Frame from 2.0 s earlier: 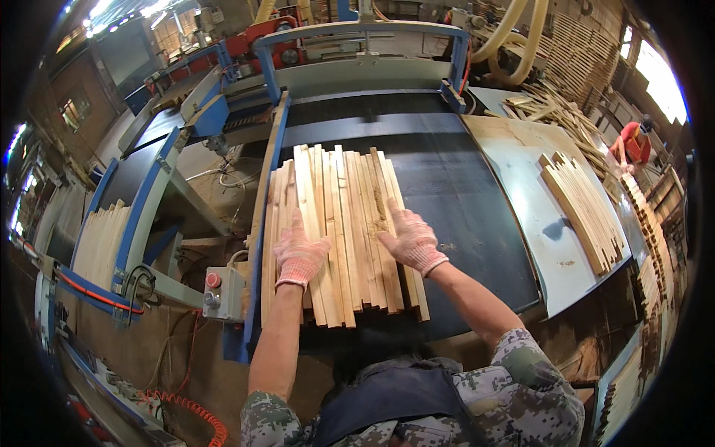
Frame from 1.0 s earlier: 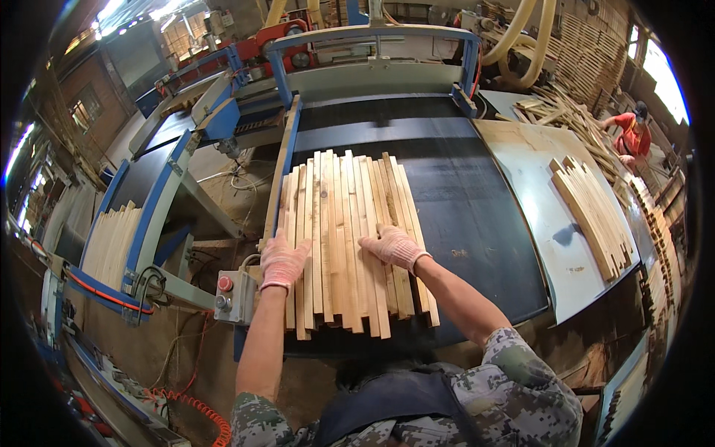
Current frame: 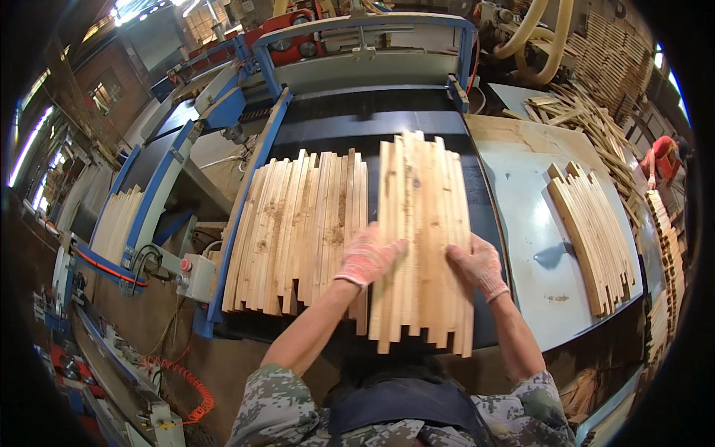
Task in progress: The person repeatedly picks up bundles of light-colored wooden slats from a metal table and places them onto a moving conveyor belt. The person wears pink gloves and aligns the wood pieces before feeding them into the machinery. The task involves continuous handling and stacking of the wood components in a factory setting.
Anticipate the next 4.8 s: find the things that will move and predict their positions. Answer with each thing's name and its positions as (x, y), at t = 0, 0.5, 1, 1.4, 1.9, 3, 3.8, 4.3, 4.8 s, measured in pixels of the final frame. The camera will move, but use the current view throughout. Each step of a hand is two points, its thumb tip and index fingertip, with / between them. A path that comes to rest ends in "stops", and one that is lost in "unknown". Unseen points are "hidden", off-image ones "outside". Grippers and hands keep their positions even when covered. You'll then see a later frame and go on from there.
bundle of light wooden slats: (422, 240) (410, 247) (380, 237) stops
small bundle of light wooden slats: (591, 237) (591, 237) (591, 237) (591, 237) (581, 243) (516, 240) (545, 244) (554, 238) (554, 238)
left hand: (408, 242)/(388, 238) (416, 275)/(394, 246) (451, 308)/(454, 287) (517, 313)/(511, 296) (544, 305)/(538, 281) (487, 277)/(471, 250) unknown
right hand: (451, 247)/(455, 237) (441, 252)/(447, 248) (452, 267)/(461, 249) (591, 239)/(603, 229) (615, 232)/(616, 239) (532, 250)/(534, 235) (522, 227)/(525, 206) (500, 220)/(501, 211) (507, 221)/(513, 212)

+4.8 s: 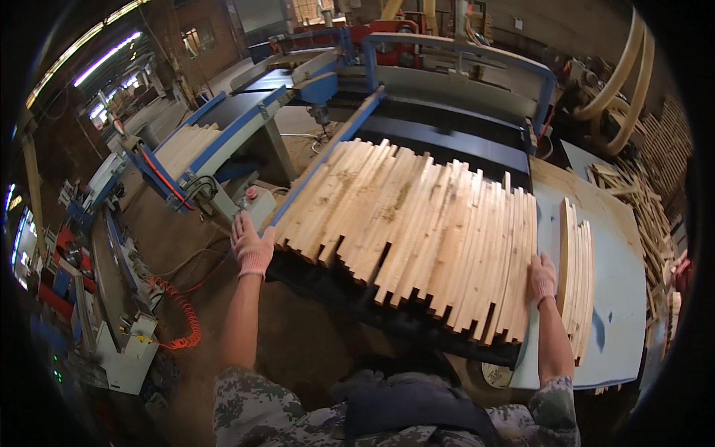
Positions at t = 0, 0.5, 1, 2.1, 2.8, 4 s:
left hand: (269, 230)/(243, 213) (258, 213)/(241, 197) (343, 381)/(341, 376) (432, 407)/(427, 401) (485, 422)/(473, 416) (571, 402)/(568, 399)
right hand: (537, 256)/(545, 252) (529, 276)/(532, 268) (507, 325)/(514, 313) outside outside outside

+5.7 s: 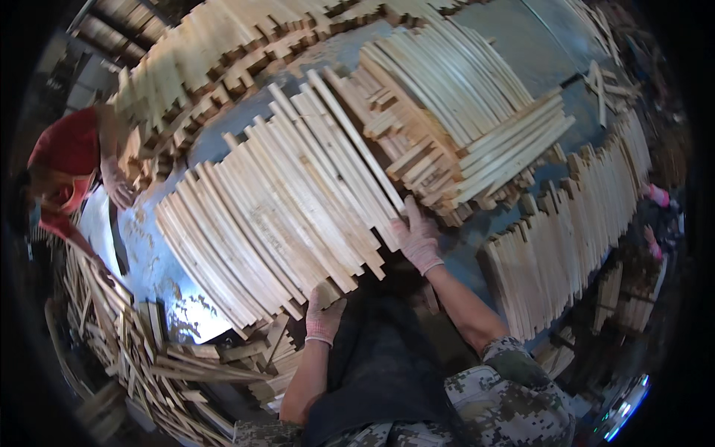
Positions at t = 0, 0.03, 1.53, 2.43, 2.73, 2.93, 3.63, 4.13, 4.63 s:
wide bundle of light wooden slats: (318, 190) (317, 190) (321, 236) (317, 316) (270, 390) outside outside outside outside
left hand: (315, 289)/(322, 285) (316, 289)/(323, 284) (317, 300)/(321, 292) (354, 385)/(334, 368) (348, 433)/(330, 417) outside outside outside outside
right hand: (395, 221)/(409, 197) (394, 219)/(407, 197) (387, 215)/(393, 215) (407, 269)/(396, 258) (344, 329)/(341, 313) (311, 418)/(296, 397) outside outside outside

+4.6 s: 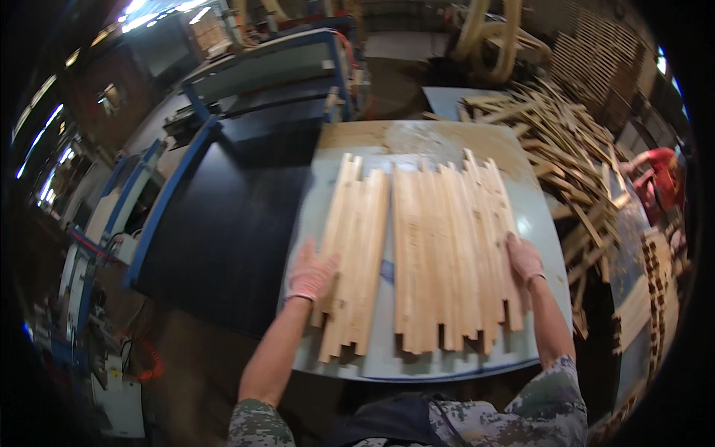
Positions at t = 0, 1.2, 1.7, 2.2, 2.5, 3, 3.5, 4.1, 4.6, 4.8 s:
small bundle of light wooden slats: (352, 257) (171, 234) (164, 227) hidden hidden hidden hidden hidden hidden hidden
wide bundle of light wooden slats: (452, 255) (209, 230) (195, 228) hidden hidden hidden hidden hidden hidden hidden
left hand: (339, 255)/(308, 238) (180, 235)/(170, 230) (171, 227)/(166, 219) (307, 326)/(327, 319) (394, 395)/(392, 395) (414, 400)/(405, 400) (517, 439)/(517, 436) outside/(531, 441) outside/(547, 432) outside/(552, 431)
right hand: (511, 234)/(516, 247) (226, 235)/(238, 238) (210, 268)/(219, 265) (359, 428)/(357, 430) outside outside outside unknown

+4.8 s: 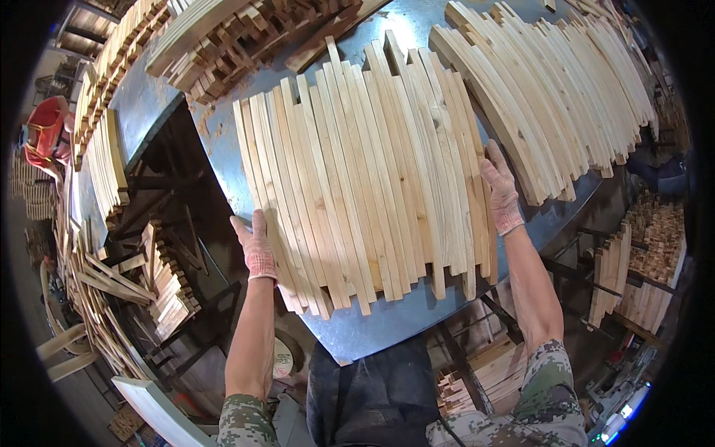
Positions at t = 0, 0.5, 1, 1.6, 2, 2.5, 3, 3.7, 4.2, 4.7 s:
wide bundle of light wooden slats: (366, 184) (348, 256) (341, 300) (209, 402) outside outside outside outside outside outside
left hand: (256, 212)/(235, 215) (277, 298)/(287, 284) (282, 349)/(292, 324) (232, 426)/(227, 402) outside outside outside outside outside outside
right hand: (480, 161)/(486, 143) (453, 256)/(451, 237) (456, 285)/(451, 268) (319, 320)/(315, 280) (189, 420)/(189, 410) (198, 441)/(199, 437) (193, 444)/(194, 440) outside outside outside

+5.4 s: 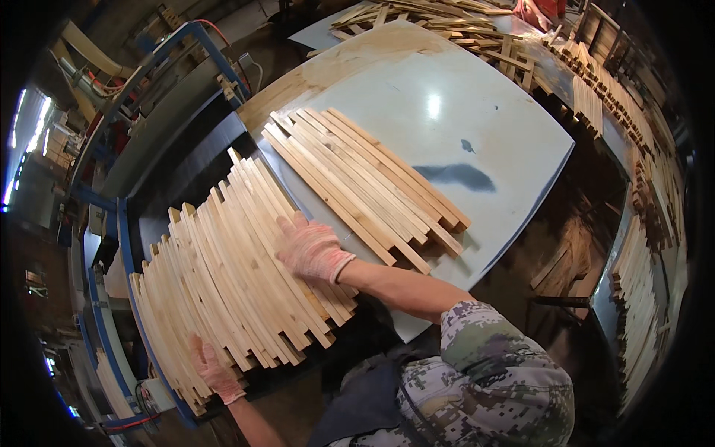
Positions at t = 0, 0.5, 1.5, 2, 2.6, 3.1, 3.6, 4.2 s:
wide bundle of light wooden slats: (279, 257) (283, 246) (200, 165) (200, 165) (200, 165) (200, 165) hidden hidden
left hand: (205, 346)/(193, 334) (178, 390)/(162, 393) (230, 406)/(239, 395) (334, 400)/(335, 399) (316, 360)/(318, 357) (378, 361)/(370, 361) (421, 293)/(416, 301) (520, 226)/(507, 231)
right hand: (284, 251)/(290, 218) (315, 224)/(329, 198) (343, 227)/(348, 206) (342, 257)/(347, 231) (437, 353)/(444, 352) (484, 361)/(482, 364) (515, 354)/(509, 357) (549, 316)/(545, 318)

